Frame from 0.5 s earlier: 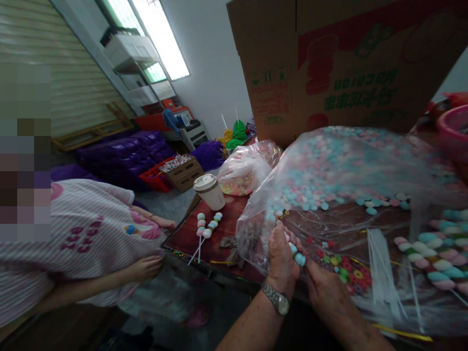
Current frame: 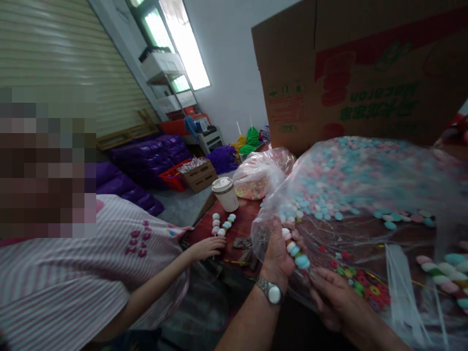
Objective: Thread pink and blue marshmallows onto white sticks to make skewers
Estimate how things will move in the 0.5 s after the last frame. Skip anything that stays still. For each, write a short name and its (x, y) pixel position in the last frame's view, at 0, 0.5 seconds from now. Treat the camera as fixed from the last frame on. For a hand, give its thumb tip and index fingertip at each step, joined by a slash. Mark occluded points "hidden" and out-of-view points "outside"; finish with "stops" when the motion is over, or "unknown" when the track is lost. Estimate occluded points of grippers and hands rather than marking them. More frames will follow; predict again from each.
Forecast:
pink and blue marshmallow skewer: (295, 251) (284, 265)
left hand: (275, 215)/(292, 226) (266, 223)/(273, 240)
right hand: (308, 274)/(310, 291) (295, 290)/(295, 300)

